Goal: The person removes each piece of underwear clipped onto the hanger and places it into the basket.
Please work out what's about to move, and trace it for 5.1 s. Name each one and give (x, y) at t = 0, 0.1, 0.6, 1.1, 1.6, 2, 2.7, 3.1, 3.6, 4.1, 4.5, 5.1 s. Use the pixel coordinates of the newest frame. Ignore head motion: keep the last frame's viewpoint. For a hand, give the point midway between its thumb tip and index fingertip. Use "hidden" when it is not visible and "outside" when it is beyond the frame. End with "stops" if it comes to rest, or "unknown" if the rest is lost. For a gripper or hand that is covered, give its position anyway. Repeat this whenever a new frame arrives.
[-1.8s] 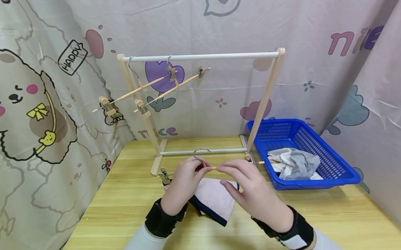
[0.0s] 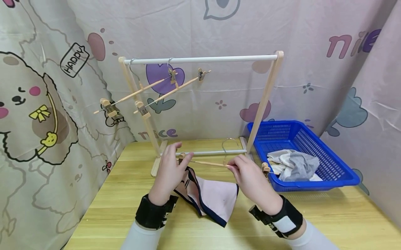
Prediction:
wooden clip hanger: (224, 165) (224, 165) (228, 164) (230, 170) (230, 171) (231, 171) (236, 170) (237, 170) (234, 170) (229, 170) (225, 168) (207, 151)
left hand: (189, 149) (190, 150) (192, 152) (194, 154) (195, 153) (197, 152) (204, 154) (205, 154) (200, 154) (193, 155) (187, 153) (170, 146)
right hand: (231, 168) (233, 167) (235, 166) (234, 174) (234, 176) (235, 176) (241, 174) (241, 174) (238, 174) (233, 174) (229, 172) (224, 170)

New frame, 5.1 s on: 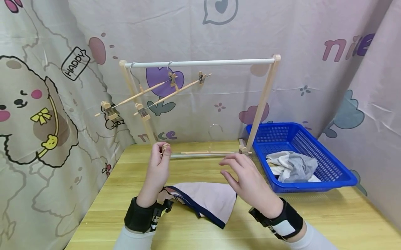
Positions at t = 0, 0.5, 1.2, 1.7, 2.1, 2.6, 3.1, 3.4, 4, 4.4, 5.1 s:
wooden clip hanger: (207, 152) (200, 142) (199, 141) (199, 141) (200, 141) (199, 141) (199, 140) (199, 139) (198, 138) stops
pink underwear with navy trim: (206, 201) (206, 201) (206, 201) (206, 201) (197, 206) (199, 205) (200, 205) (203, 205) (206, 200) (206, 191) (218, 170)
left hand: (170, 147) (161, 144) (158, 144) (159, 145) (160, 145) (160, 145) (160, 145) (159, 145) (157, 145) (156, 145) (154, 144)
right hand: (224, 171) (212, 187) (199, 209) (193, 210) (194, 212) (195, 212) (199, 212) (202, 213) (200, 205) (206, 194) (224, 170)

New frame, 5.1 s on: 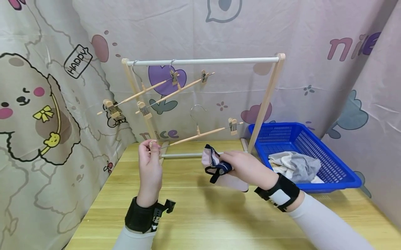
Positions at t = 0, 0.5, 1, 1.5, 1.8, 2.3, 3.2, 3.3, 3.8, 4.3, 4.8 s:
wooden clip hanger: (198, 135) (199, 135) (197, 134) (194, 134) (193, 134) (190, 132) (191, 132) (192, 131) (193, 131) stops
pink underwear with navy trim: (221, 172) (234, 156) (250, 142) (268, 137) (276, 137) (286, 145) (287, 165) stops
left hand: (155, 143) (155, 142) (152, 142) (149, 143) (147, 144) (145, 143) (146, 142) (146, 141) (146, 140) (146, 140) (148, 137)
right hand: (226, 170) (242, 158) (264, 143) (284, 136) (293, 135) (298, 140) (294, 157) (294, 159) (293, 164) (293, 168) (289, 170)

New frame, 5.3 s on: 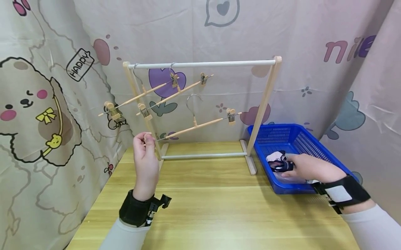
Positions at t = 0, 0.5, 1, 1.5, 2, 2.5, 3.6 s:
wooden clip hanger: (195, 127) (196, 119) (194, 105) (191, 92) (192, 89) (191, 92) hidden
pink underwear with navy trim: (283, 167) (282, 168) (275, 163) (275, 163) (275, 163) hidden hidden
left hand: (149, 135) (151, 129) (149, 114) (150, 101) (153, 96) (156, 96) unknown
right hand: (289, 171) (287, 163) (269, 151) (267, 152) (261, 150) (258, 153) unknown

